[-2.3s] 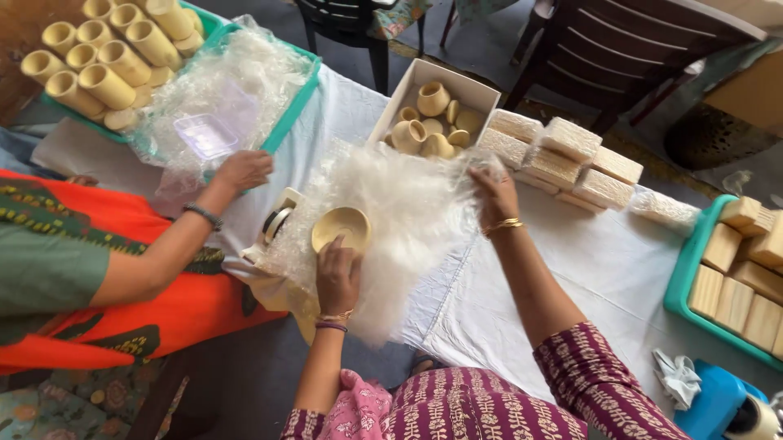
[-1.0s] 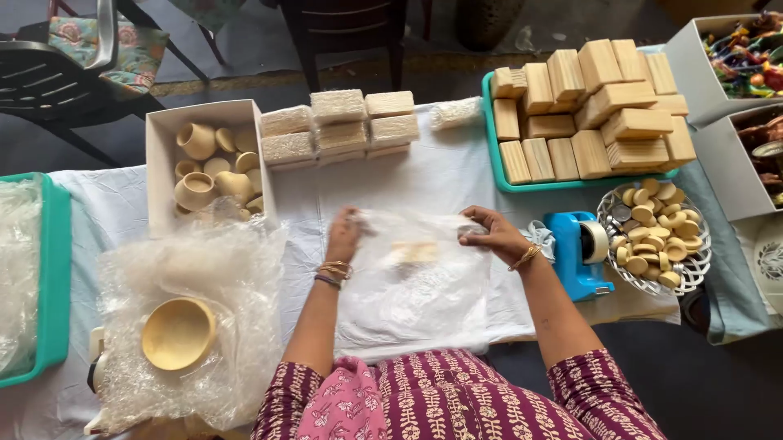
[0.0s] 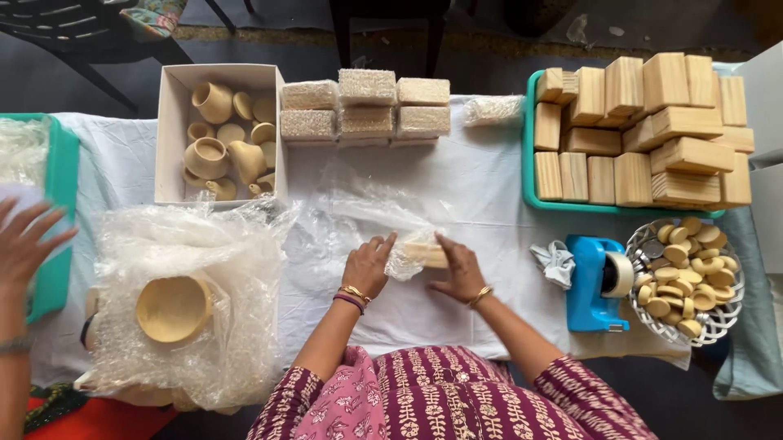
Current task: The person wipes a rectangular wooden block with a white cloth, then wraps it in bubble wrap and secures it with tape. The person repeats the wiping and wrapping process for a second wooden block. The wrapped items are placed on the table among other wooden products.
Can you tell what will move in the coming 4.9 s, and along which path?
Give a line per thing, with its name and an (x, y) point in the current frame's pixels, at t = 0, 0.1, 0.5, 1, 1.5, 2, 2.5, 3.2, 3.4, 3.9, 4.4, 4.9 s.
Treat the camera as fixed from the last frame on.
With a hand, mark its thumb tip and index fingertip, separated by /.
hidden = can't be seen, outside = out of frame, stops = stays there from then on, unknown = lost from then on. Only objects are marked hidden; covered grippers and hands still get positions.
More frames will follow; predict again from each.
rectangular wooden block: (422, 254) (423, 258) (498, 246) (422, 253) (418, 250) (423, 247) (419, 251) (420, 250) (419, 247) (416, 252) (422, 246) (415, 242)
clear bubble wrap sheet: (367, 232) (367, 227) (391, 254) (413, 246) (413, 245) (410, 220) (414, 230) (419, 233) (417, 235) (428, 235) (420, 231) (413, 231)
left hand: (380, 268)/(395, 232) (384, 269)/(394, 230) (436, 284)/(439, 249) (425, 273)/(427, 268) (421, 197)/(416, 192) (422, 217)/(427, 211) (381, 223)/(371, 193) (401, 280)/(405, 273) (394, 301)/(398, 296) (424, 196)/(416, 171) (419, 233)/(421, 213) (423, 192)/(412, 166)
right hand: (425, 293)/(438, 233) (428, 277)/(439, 230) (492, 269)/(517, 244) (432, 271)/(432, 241) (428, 269)/(429, 235) (437, 238)/(443, 215) (445, 235)/(447, 212) (430, 270)/(432, 235) (436, 264)/(433, 234) (419, 254)/(422, 222) (438, 277)/(436, 243) (432, 259)/(424, 231)

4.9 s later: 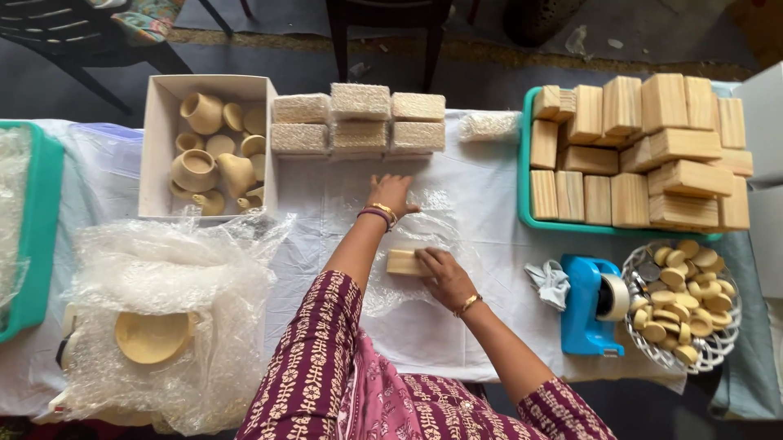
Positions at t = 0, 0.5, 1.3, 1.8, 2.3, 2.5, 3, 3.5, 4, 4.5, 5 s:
rectangular wooden block: (409, 263) (412, 241) (421, 244) (413, 241) (413, 239) (410, 239) (410, 240) (416, 243) stops
clear bubble wrap sheet: (407, 251) (415, 231) (412, 248) (414, 257) (414, 264) (409, 263) (413, 257) (415, 262) (415, 259) (419, 251) (418, 264)
left hand: (419, 211)/(408, 184) (417, 208)/(421, 205) (408, 251)/(416, 243) (406, 257)/(410, 254) (403, 269)/(413, 246) (398, 274)/(404, 262) (359, 234)/(345, 224) (403, 245)/(403, 231) (406, 258)/(413, 231) stops
right hand: (425, 281)/(418, 252) (425, 253)/(420, 227) (468, 234)/(471, 225) (437, 290)/(444, 261) (448, 283)/(448, 269) (410, 255)/(406, 240) (410, 254)/(405, 242) (428, 248)/(421, 235) (425, 256)/(431, 221) (521, 240)/(520, 232) (469, 325)/(464, 318)

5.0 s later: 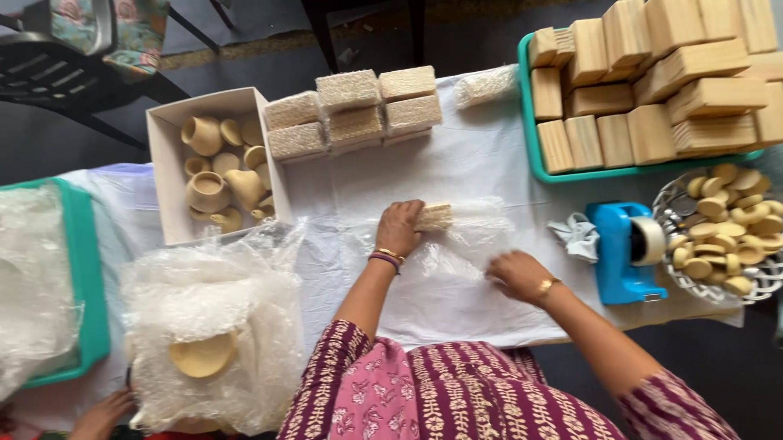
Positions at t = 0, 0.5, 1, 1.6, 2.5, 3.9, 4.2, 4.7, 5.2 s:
rectangular wooden block: (428, 216) (431, 220) (432, 222) (439, 225) (438, 251) (445, 281) (440, 258) (435, 261) (438, 266)
clear bubble wrap sheet: (434, 236) (432, 231) (429, 243) (435, 244) (438, 258) (445, 282) (439, 261) (435, 262) (438, 267)
left hand: (418, 230)/(421, 206) (419, 231)/(424, 206) (360, 254)/(331, 236) (427, 238)/(426, 219) (426, 278)/(435, 256) (436, 298)/(426, 271) (418, 258)/(426, 250) (424, 279)/(420, 267) (429, 280)/(418, 278)
right hand: (496, 286)/(490, 280) (443, 231)/(436, 206) (447, 233)/(438, 207) (451, 225)/(443, 210) (460, 259)/(455, 255) (469, 291)/(460, 271) (458, 273)/(447, 244) (451, 271)/(451, 261) (451, 274)/(465, 268)

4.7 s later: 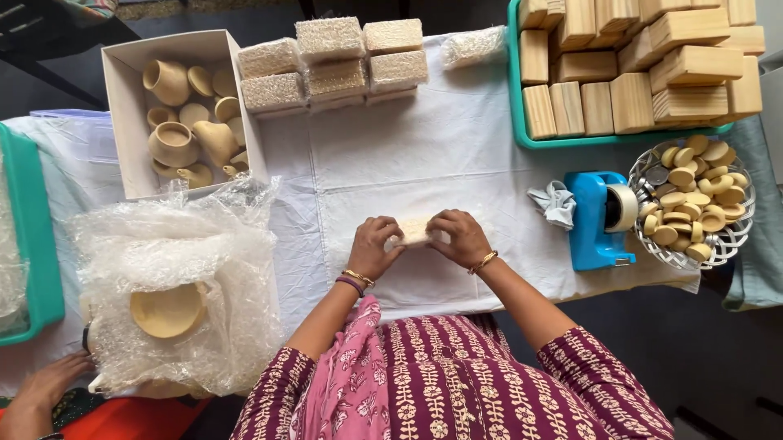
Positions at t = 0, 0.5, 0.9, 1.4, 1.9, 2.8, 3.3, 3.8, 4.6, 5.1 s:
strip of clear tape: hidden hidden hidden hidden hidden (624, 245) (594, 290) hidden hidden hidden
left hand: (403, 249)/(399, 237) (407, 251)/(397, 248) (418, 246)/(422, 236) (415, 241)/(406, 231) (409, 240)/(399, 232) stops
right hand: (431, 242)/(430, 232) (430, 245)/(444, 239) (435, 241)/(445, 236) (634, 213)/(631, 215) (675, 243)/(681, 246) (644, 266)/(637, 267) (595, 285)/(599, 286) (429, 253)/(437, 247) (435, 243)/(425, 223) (622, 254)/(635, 251)

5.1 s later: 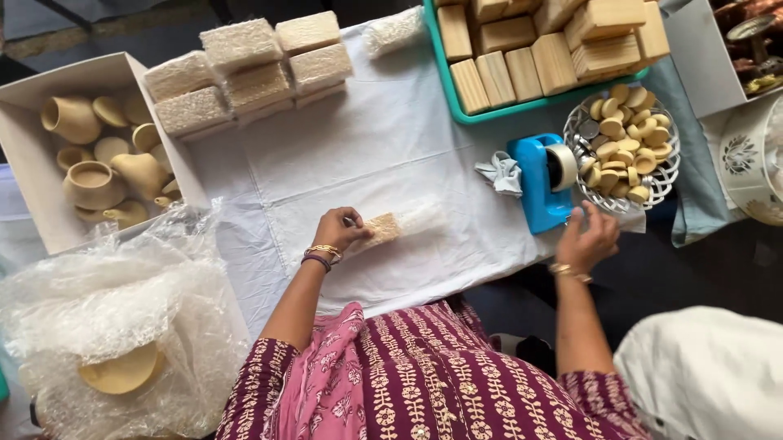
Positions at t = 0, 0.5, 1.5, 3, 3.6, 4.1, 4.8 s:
clear bubble wrap sheet: (385, 227) (385, 229) (383, 230) (361, 236) (355, 224) (353, 219) (367, 228)
left hand: (372, 233)/(359, 229) (375, 234)/(361, 230) (370, 236)/(360, 231) (332, 230)/(326, 217) (298, 230)/(294, 226) (349, 229)/(356, 234) (314, 205)/(299, 205)
right hand: (573, 209)/(584, 204) (573, 209)/(578, 209) (434, 232)/(435, 225) (359, 208)/(366, 200) (382, 232)/(369, 204) (362, 233)/(362, 206) (331, 211)/(343, 201)

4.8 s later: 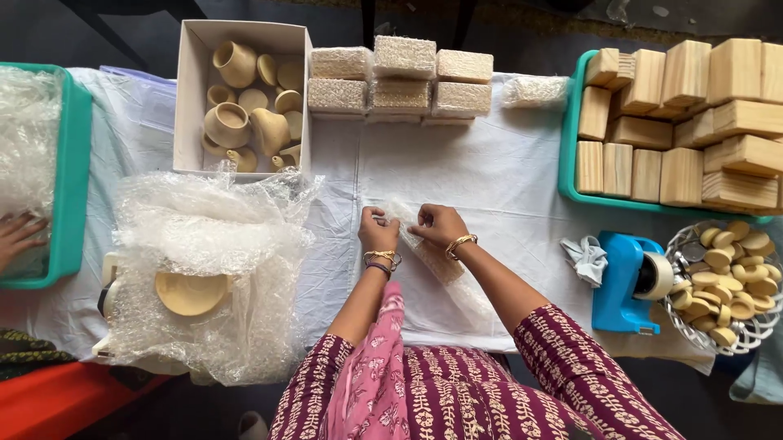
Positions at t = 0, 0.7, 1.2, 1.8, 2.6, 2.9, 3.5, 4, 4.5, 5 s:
rectangular wooden block: (436, 257) (425, 248) (420, 247) (432, 258) stops
clear bubble wrap sheet: (436, 259) (427, 253) (419, 247) (422, 245) (435, 254) (437, 258) (441, 265) (444, 264) (449, 277) (448, 270)
left hand: (395, 218)/(382, 214) (394, 215)/(385, 191) (393, 209)/(394, 196) (400, 207)/(395, 200) (440, 278)/(444, 274) (441, 292)/(447, 269) (439, 276)/(439, 268) (434, 272)/(441, 268) (436, 274)/(444, 270) (438, 295)/(449, 267)
right hand: (410, 230)/(424, 226) (406, 236)/(399, 217) (395, 251)/(399, 218) (425, 276)/(425, 241) (443, 259)/(444, 238) (442, 286)/(441, 263) (478, 283)/(485, 271) (459, 281)/(460, 277) (598, 298)/(601, 300) (642, 310)/(648, 313)

